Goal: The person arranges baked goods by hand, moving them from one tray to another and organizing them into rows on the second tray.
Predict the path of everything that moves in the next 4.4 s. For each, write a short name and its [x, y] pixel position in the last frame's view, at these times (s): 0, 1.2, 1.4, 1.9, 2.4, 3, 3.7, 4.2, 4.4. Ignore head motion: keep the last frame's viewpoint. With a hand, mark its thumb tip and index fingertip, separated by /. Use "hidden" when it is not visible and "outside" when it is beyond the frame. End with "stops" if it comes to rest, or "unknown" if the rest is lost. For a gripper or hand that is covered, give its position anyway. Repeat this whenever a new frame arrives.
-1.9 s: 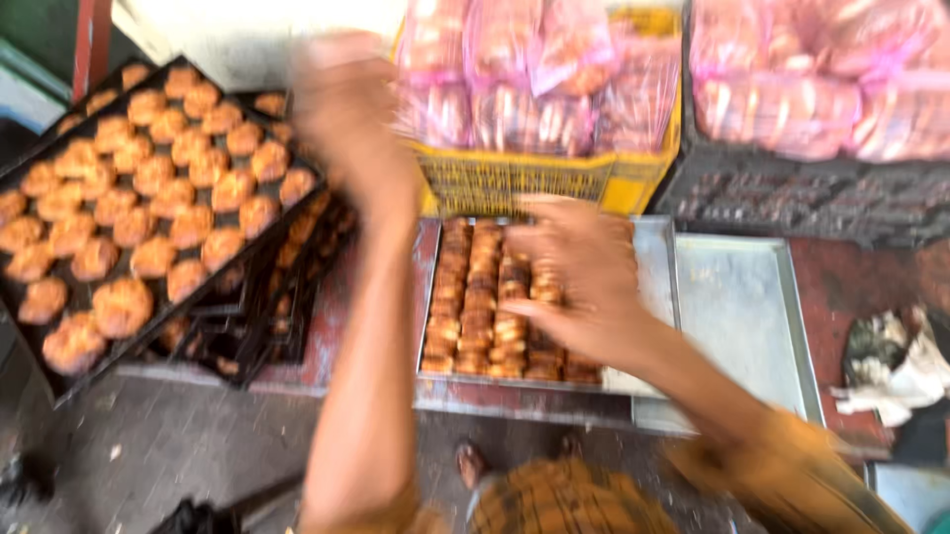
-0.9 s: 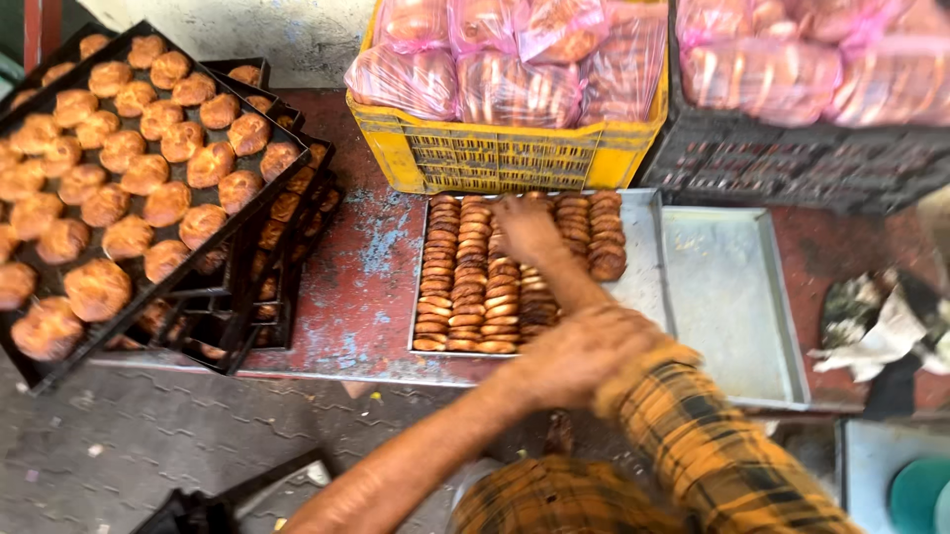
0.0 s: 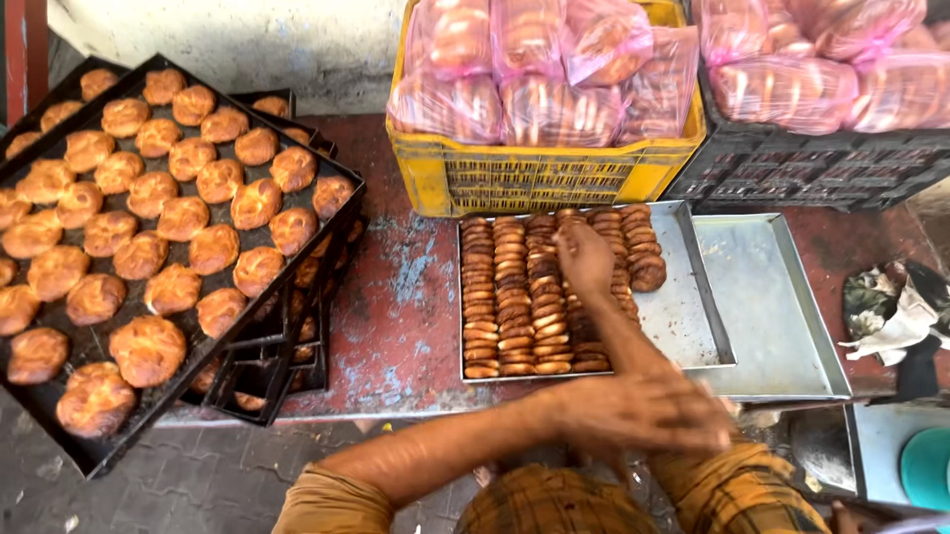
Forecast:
left hand: [660, 500]/[740, 447] [570, 303]/[538, 262] [564, 313]/[552, 270] [550, 314]/[553, 273] [554, 307]/[554, 268] [557, 291]/[533, 245] [521, 287]/[502, 248] [276, 344]/[257, 324] [177, 403]/[128, 385]
right hand: [557, 240]/[567, 233] [580, 290]/[596, 249] [568, 293]/[584, 257] [555, 306]/[566, 269] [556, 305]/[570, 274] [554, 292]/[578, 253] [523, 283]/[536, 249] [303, 336]/[287, 318] [227, 383]/[187, 346]

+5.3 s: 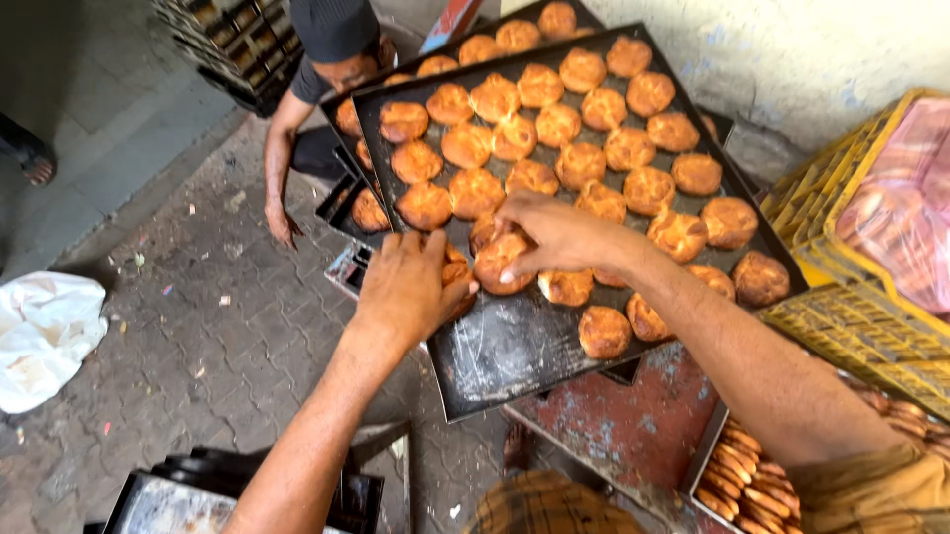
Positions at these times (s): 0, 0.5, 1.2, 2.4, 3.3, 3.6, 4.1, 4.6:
stack of round golden pastries: [478, 267] [476, 256] [467, 238] [495, 305] [520, 315] [683, 362] outside outside
left hand: [474, 285]/[438, 240] [469, 290]/[453, 240] [460, 267]/[439, 198] [454, 229]/[481, 232] [470, 240]/[505, 241] [652, 266]/[661, 259] outside outside
right hand: [509, 276]/[505, 232] [512, 289]/[481, 220] [504, 267]/[487, 216] [486, 372]/[507, 249] [514, 400]/[525, 267] [629, 453]/[706, 299] outside outside

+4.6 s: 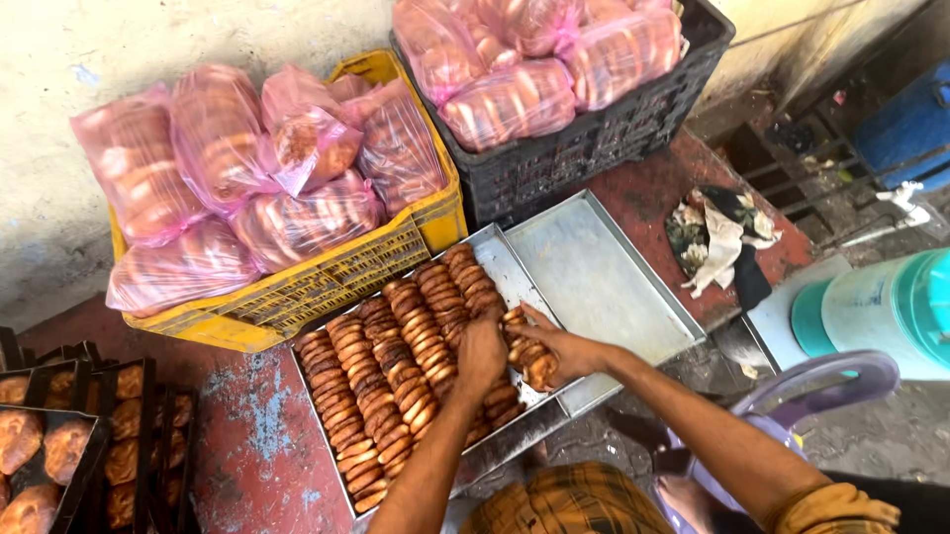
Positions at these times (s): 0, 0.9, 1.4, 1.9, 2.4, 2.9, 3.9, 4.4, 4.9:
stack of round golden pastries: [528, 350] [515, 353] [517, 351] [527, 340] [524, 343] [515, 345] [502, 353] stops
left hand: [502, 332]/[504, 318] [537, 367]/[511, 320] [526, 363]/[507, 322] [543, 373]/[526, 322] [528, 377]/[524, 318] [532, 375]/[509, 318] [528, 383]/[498, 322] [518, 389]/[484, 331] [522, 390]/[491, 328]
right hand: [553, 392]/[511, 330] [534, 390]/[521, 308] [520, 308]/[519, 289] [542, 363]/[532, 325] [545, 366]/[537, 328] [518, 322]/[521, 309] [541, 309]/[544, 300] [527, 317]/[526, 305] [538, 311]/[535, 299]

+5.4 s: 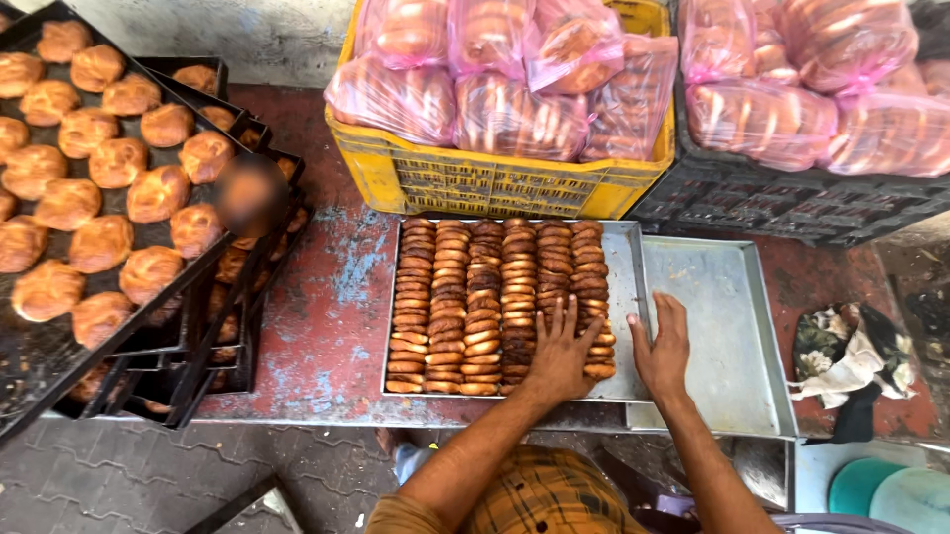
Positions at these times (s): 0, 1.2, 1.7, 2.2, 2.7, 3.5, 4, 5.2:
small stack of round golden pastries: hidden [101, 263] [114, 234] [98, 225] [74, 243] [132, 266] [127, 250] [606, 339]
stack of round browned pastries: hidden [81, 303] [82, 276] [51, 236] [48, 267] [68, 290] [91, 282] [49, 285]
left hand: [599, 386]/[600, 317] [103, 300]/[84, 279] [101, 277]/[77, 259] [80, 239]/[37, 222] [78, 274]/[11, 229] [96, 296]/[58, 259] [104, 279]/[38, 241] [562, 358]/[574, 318]
right hand: [632, 323]/[653, 299] [162, 266]/[147, 236] [174, 259]/[159, 227] [159, 250]/[135, 204] [146, 272]/[96, 225] [133, 303]/[128, 234] [158, 281]/[117, 221] [612, 356]/[608, 320]

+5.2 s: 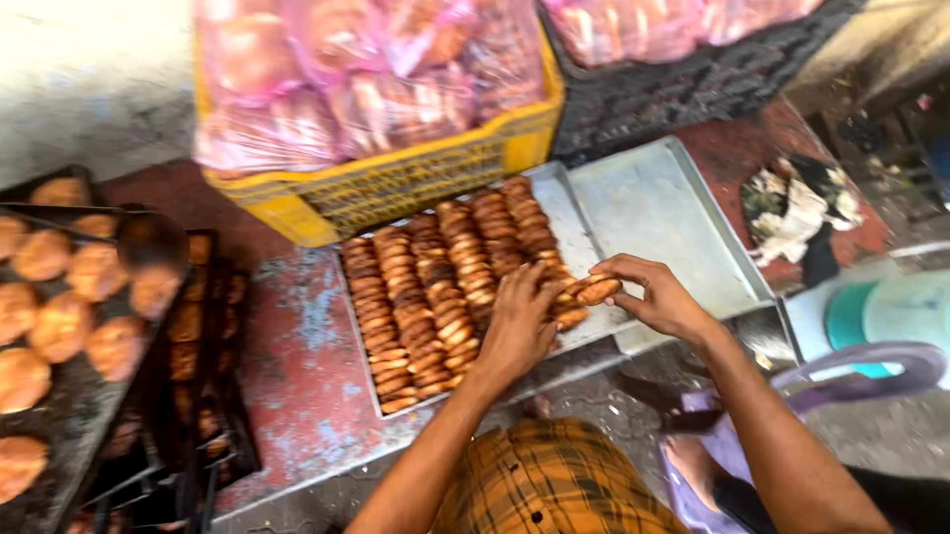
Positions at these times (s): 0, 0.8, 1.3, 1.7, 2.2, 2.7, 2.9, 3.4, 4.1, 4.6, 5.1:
small stack of round golden pastries: [592, 291] [598, 325] [592, 327] [589, 325] [570, 330] hidden hidden hidden hidden hidden hidden
stack of round browned pastries: [15, 466] [15, 466] [15, 466] [15, 466] [15, 466] [15, 466] [15, 466] [54, 424] outside outside outside
left hand: [556, 322]/[554, 278] [581, 322]/[592, 298] [586, 317]/[593, 293] [595, 325]/[595, 295] [560, 337]/[550, 291] outside outside outside outside outside outside
right hand: [603, 302]/[587, 269] [605, 332]/[600, 315] [592, 343]/[593, 333] [600, 333]/[600, 327] [575, 284]/[577, 276] [176, 397]/[162, 377] [13, 453]/outside [101, 435]/[9, 404] outside outside outside

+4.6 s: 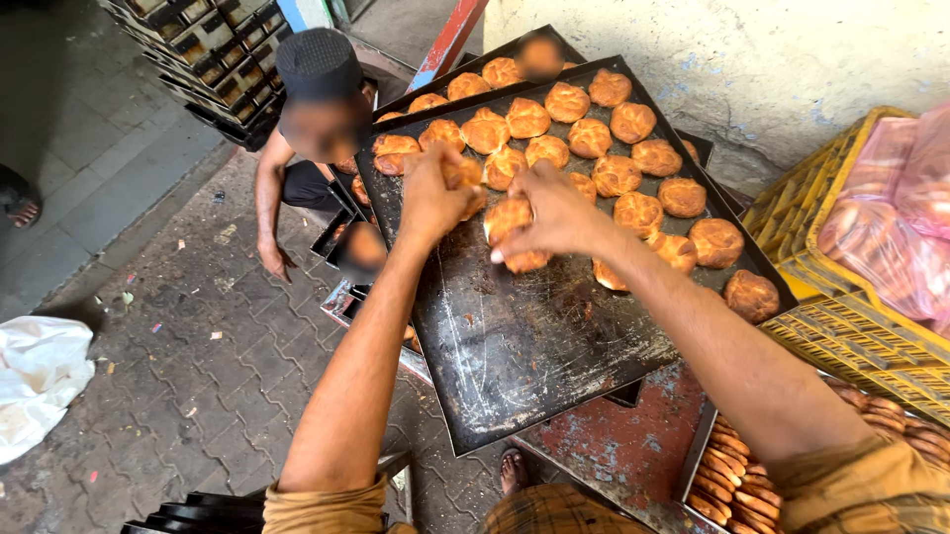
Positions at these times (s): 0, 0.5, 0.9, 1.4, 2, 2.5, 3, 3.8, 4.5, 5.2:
stack of round browned pastries: [514, 231] [516, 259] [514, 298] [522, 285] [552, 312] [890, 427] outside outside outside outside
left hand: [464, 187]/[445, 159] [412, 159]/[374, 133] [493, 230]/[480, 184] [475, 215]/[514, 227] [499, 243]/[535, 237] [842, 316]/[863, 329] outside outside outside outside
right hand: [499, 262]/[515, 201] [501, 286]/[519, 223] [512, 344]/[513, 268] [507, 364]/[525, 229] [531, 387]/[543, 255] [799, 486]/[922, 371] outside outside outside outside

